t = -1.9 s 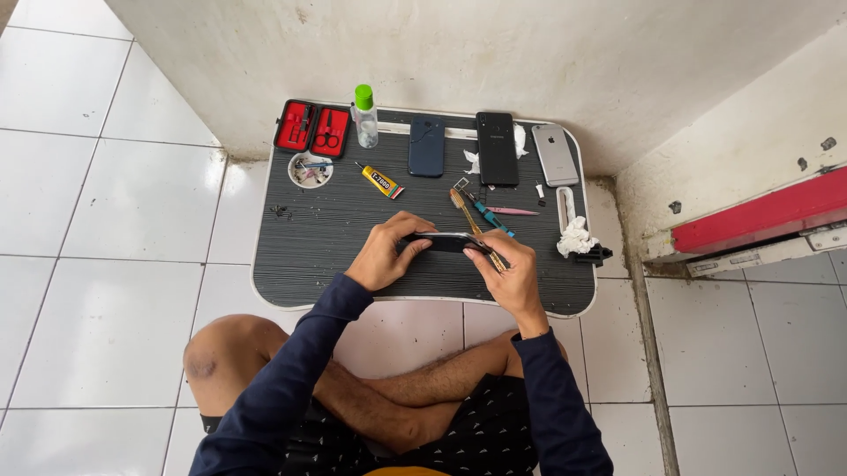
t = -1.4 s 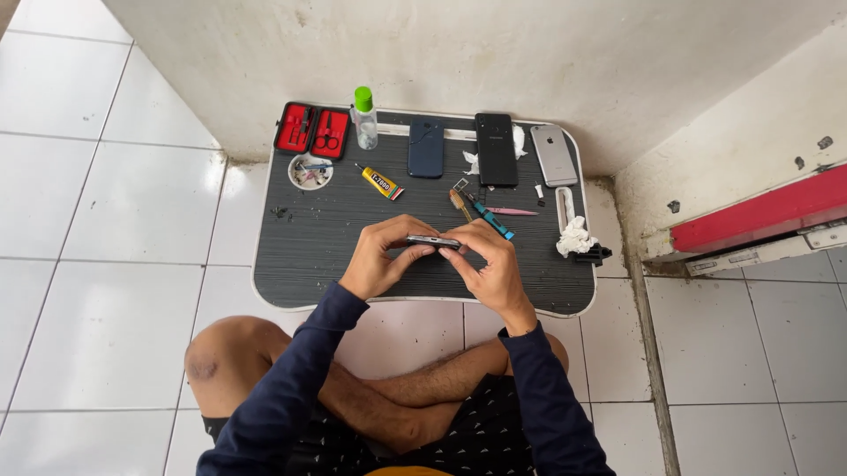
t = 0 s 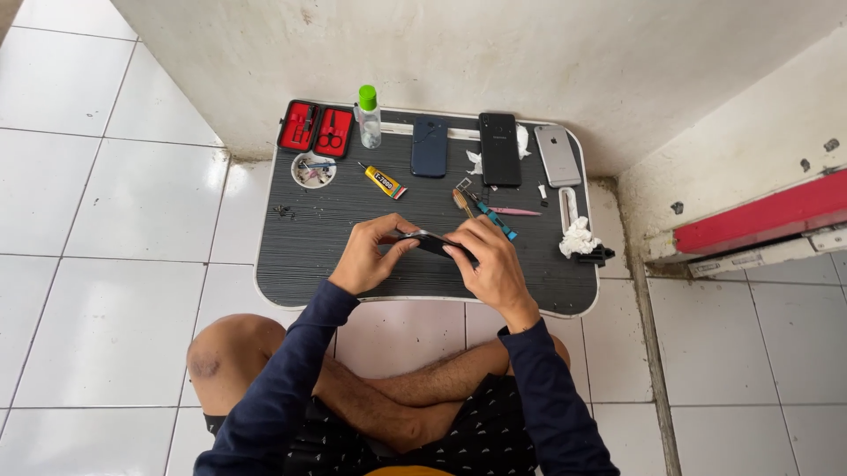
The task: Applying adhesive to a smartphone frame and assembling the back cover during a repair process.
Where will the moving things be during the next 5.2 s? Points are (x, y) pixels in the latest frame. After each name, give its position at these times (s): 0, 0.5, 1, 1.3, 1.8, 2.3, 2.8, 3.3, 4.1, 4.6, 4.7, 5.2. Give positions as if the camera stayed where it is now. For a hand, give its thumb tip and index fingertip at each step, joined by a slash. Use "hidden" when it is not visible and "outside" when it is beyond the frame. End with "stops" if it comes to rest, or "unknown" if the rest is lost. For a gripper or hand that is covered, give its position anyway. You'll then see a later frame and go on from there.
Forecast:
left hand: (416, 240)/(418, 232) (421, 251)/(423, 239) (422, 245)/(427, 243) (419, 249)/(424, 236) (416, 251)/(417, 234) (416, 256)/(416, 243) (415, 254)/(418, 251) (412, 249)/(413, 248) (421, 250)/(430, 249) (434, 253)/(439, 234) (441, 248)/(442, 217) (434, 240)/(437, 238)
right hand: (446, 245)/(445, 244) (442, 251)/(439, 247) (442, 250)/(439, 246) (443, 252)/(438, 244) (435, 251)/(424, 244) (428, 251)/(420, 245) (427, 253)/(426, 252) (450, 257)/(448, 252) (470, 246)/(460, 245) (469, 233)/(458, 232) (464, 233)/(452, 230) (454, 244)/(446, 238)

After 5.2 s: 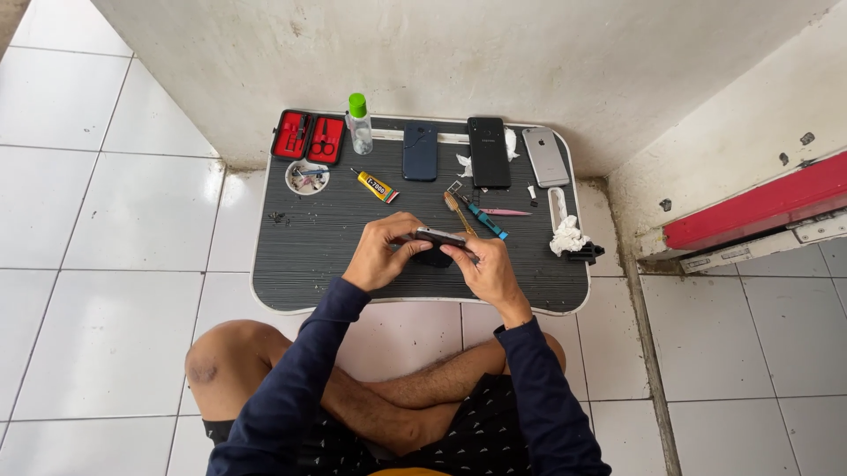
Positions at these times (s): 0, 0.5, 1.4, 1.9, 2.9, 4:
left hand: (428, 242)/(431, 239) (415, 243)/(416, 234) (427, 247)/(430, 245) (419, 252)/(422, 247) (415, 248)/(419, 241) (416, 242)/(408, 251)
right hand: (448, 245)/(440, 240) (449, 252)/(442, 250) (452, 256)/(444, 249) stops

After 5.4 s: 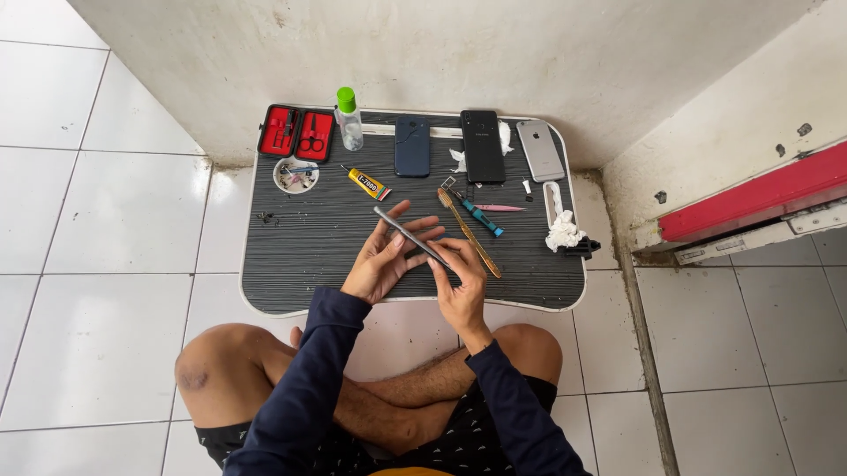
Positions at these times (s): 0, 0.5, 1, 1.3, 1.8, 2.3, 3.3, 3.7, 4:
silver smartphone with yellow sticker: (414, 239) (404, 239) (375, 236) (370, 237) (372, 238) (371, 237) (372, 234) (381, 233) (389, 227)
small SIM card tray: (449, 182) (449, 182) (449, 182) (449, 182) (449, 182) (440, 178) (438, 186) (448, 204) (454, 207)
teal precision screwdriver: (478, 214) (478, 214) (478, 214) (478, 214) (467, 214) (450, 229) stops
left hand: (403, 238)/(406, 203) (422, 255)/(399, 206) (391, 249)/(366, 202) (385, 251)/(363, 201) (389, 253)/(365, 201) (387, 254)/(364, 201) (388, 247)/(358, 203) (392, 245)/(365, 204) (392, 240)/(387, 218)
right hand: (431, 257)/(426, 244) (430, 253)/(423, 239) (454, 259)/(451, 242) (486, 229)/(490, 226) (465, 221)/(467, 211) (450, 182)/(446, 179) (447, 189)/(447, 185) (454, 205)/(454, 200) (462, 208)/(463, 203)

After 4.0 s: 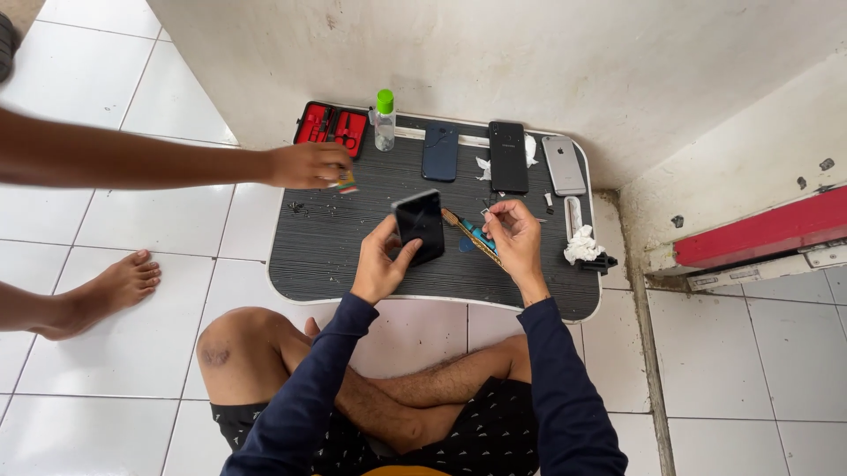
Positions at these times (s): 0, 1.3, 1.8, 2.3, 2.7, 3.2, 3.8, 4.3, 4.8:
small SIM card tray: (486, 213) (461, 226) (447, 227) hidden hidden hidden hidden hidden (466, 229)
right hand: (488, 215)/(490, 211) (465, 228)/(465, 224) (454, 227)/(451, 229) (448, 229)/(449, 235) (450, 227)/(448, 234) (454, 229)/(450, 232) (453, 227)/(451, 232) (453, 228)/(453, 234) (477, 233)/(476, 233)

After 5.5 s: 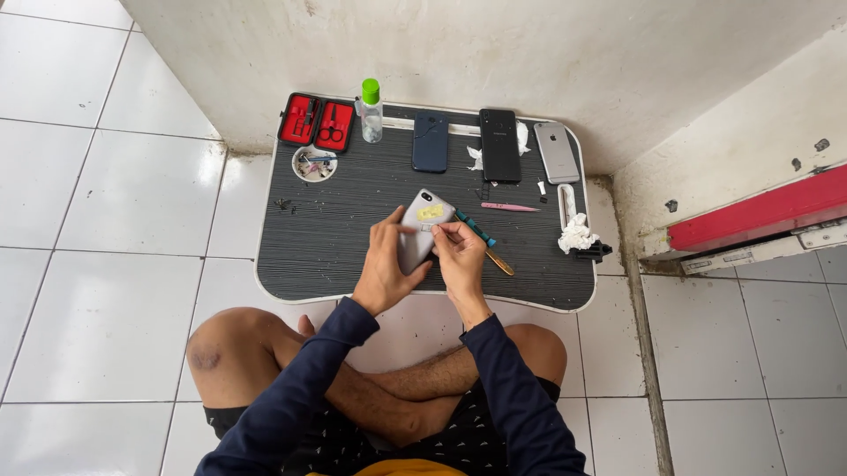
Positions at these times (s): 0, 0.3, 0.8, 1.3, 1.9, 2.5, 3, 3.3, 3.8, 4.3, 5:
silver smartphone with yellow sticker: (422, 227) (420, 231) (421, 232) (420, 234) (423, 234) (419, 232) (418, 232) (419, 232) (414, 231) (409, 228) (379, 175)
small SIM card tray: (430, 227) (448, 214) (453, 212) (453, 212) (452, 209) hidden hidden hidden hidden hidden hidden
left hand: (429, 265)/(412, 234) (423, 234)/(415, 217) (423, 236)/(415, 220) (423, 237)/(416, 220) (428, 237)/(419, 219) (426, 234)/(416, 215) (425, 236)/(415, 210) (428, 237)/(413, 205) (422, 235)/(407, 202) (416, 230)/(400, 199) (380, 197)/(386, 160)
right hand: (433, 228)/(434, 228) (455, 221)/(454, 222) (464, 214)/(462, 215) (465, 213)/(462, 216) (455, 214)/(454, 210) (436, 225)/(449, 207) (435, 227)/(441, 213) (436, 226)/(444, 210) (430, 227)/(437, 203) (460, 245)/(457, 223) (526, 235)/(520, 223)

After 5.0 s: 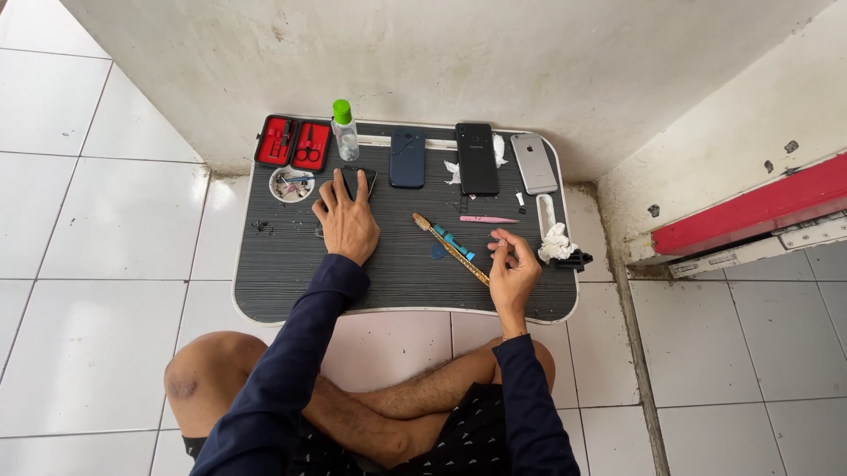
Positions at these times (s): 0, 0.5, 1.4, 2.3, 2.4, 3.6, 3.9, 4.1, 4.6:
silver smartphone with yellow sticker: (356, 189) (361, 193) (369, 190) (382, 164) stops
gray iPhone with black screen: (533, 163) (533, 163) (533, 163) (533, 163) (533, 163) (489, 203) (442, 236) (429, 236) (425, 241)
left hand: (358, 210)/(363, 174) (372, 213)/(344, 173) (395, 217)/(357, 184) (398, 206)/(366, 162) (388, 203)/(364, 165) (385, 197)/(351, 166) (395, 223)/(409, 219) (412, 233)/(419, 233) (410, 241)/(417, 241)
right hand: (503, 242)/(496, 230) (502, 242)/(494, 233) (500, 244)/(492, 234) (503, 242)/(500, 231) (501, 235)/(505, 219) (492, 202)/(491, 195) (455, 244)/(447, 227) (444, 246)/(436, 229) (437, 247)/(429, 229)

